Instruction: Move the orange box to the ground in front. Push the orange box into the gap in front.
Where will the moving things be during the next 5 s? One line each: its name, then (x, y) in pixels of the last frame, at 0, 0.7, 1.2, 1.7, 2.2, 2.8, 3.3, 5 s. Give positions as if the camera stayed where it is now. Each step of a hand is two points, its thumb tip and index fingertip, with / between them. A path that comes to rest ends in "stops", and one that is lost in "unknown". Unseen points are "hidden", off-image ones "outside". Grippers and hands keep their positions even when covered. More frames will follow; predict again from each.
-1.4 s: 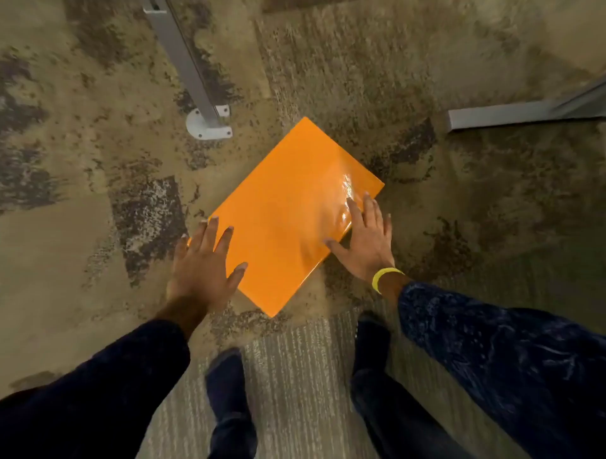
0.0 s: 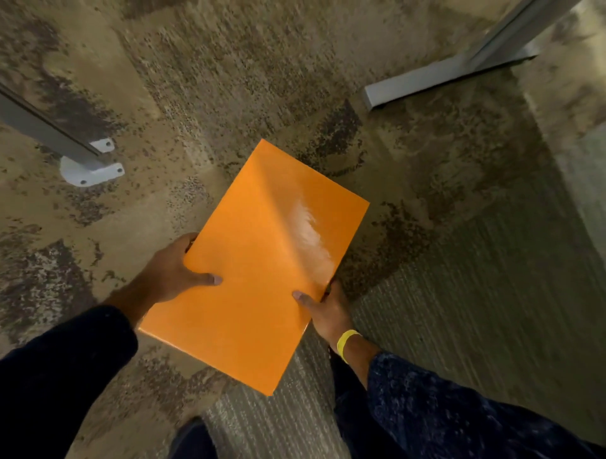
orange box: (259, 265) (385, 197) (397, 183) (418, 180) (427, 178) (410, 173) (411, 170) (446, 134)
left hand: (222, 279)/(207, 236) (356, 196)/(351, 168) (366, 181)/(356, 156) (370, 206)/(352, 166) (390, 213)/(377, 162) (364, 190)/(360, 149) (380, 191)/(363, 143) (389, 146)/(395, 109)
right hand: (295, 291)/(319, 276) (420, 220)/(426, 217) (428, 209)/(436, 211) (401, 232)/(435, 208) (403, 237)/(438, 209) (398, 212)/(445, 218) (398, 221)/(437, 227) (410, 175)/(454, 184)

